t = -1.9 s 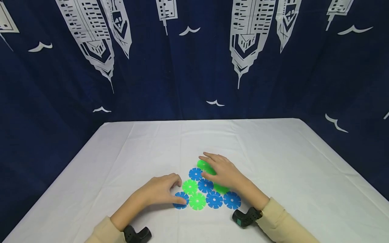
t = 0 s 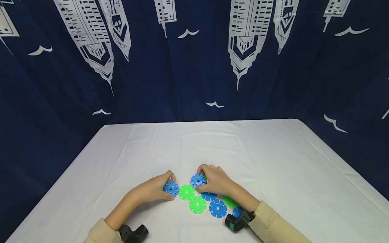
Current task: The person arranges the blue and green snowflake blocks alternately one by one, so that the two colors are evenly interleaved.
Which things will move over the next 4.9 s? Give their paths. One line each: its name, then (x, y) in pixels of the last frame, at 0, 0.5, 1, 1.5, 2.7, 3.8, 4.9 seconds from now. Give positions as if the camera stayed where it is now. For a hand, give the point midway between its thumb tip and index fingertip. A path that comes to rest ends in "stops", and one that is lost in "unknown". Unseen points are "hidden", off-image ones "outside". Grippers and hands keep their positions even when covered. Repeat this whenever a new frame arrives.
blue snowflake block: (171, 190) (168, 175) (164, 165) stops
green snowflake block: hidden hidden hidden hidden (212, 179) (210, 174) (183, 162)
blue snowflake block: (218, 209) (222, 216) stops
blue snowflake block: (238, 212) (242, 218) (246, 220) stops
left hand: (179, 190) (175, 174) (170, 163) stops
right hand: (201, 182) (204, 184) (199, 176) (199, 175) (212, 180) (211, 173) (189, 158)

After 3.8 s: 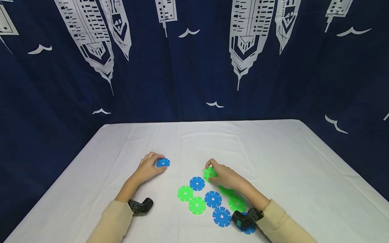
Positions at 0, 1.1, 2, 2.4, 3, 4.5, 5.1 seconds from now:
green snowflake block: (210, 174) (183, 162) (179, 163) stops
right hand: (211, 174) (189, 158) (184, 163) (183, 165) (182, 165) (194, 180) (200, 184)

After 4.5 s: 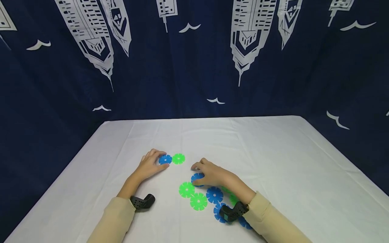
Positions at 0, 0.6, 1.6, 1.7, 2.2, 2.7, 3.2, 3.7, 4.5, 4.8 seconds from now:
blue snowflake block: (198, 180) (199, 180) (197, 177) (197, 176) (198, 173) (194, 162) (194, 157) stops
right hand: (196, 177) (202, 181) (200, 178) (200, 179) (200, 174) (197, 161) (197, 155) (196, 160) stops

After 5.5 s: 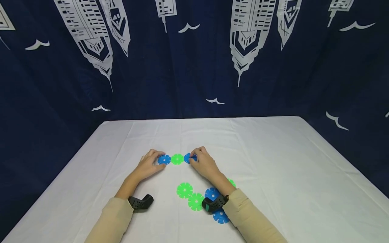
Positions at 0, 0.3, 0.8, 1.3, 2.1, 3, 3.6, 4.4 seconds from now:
green snowflake block: (185, 190) (185, 190) (185, 190) (185, 190) (185, 191) (181, 192) (178, 189) (192, 163)
right hand: (194, 159) (195, 160) (191, 173) (189, 189) (190, 193) (185, 194) (182, 188) (197, 162)

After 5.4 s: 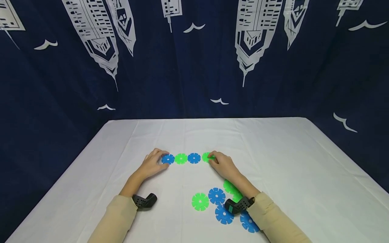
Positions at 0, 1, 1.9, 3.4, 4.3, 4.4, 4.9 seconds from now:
blue snowflake block: (216, 196) (216, 196) (216, 196) (216, 194) (215, 194) (215, 192) (215, 170)
right hand: (213, 158) (211, 159) (220, 167) (218, 196) (218, 191) (218, 189) (220, 168)

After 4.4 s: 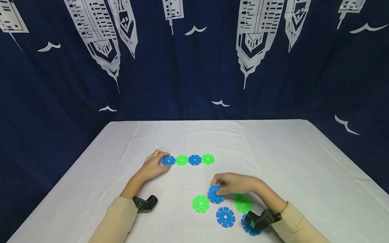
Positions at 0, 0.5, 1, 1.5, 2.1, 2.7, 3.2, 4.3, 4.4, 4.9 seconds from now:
blue snowflake block: (216, 194) (216, 172) (224, 157) (227, 158) (224, 158) stops
right hand: (219, 191) (221, 169) (230, 155) (230, 159) (229, 161) (227, 163) (227, 163) (206, 191) (204, 198) (203, 207)

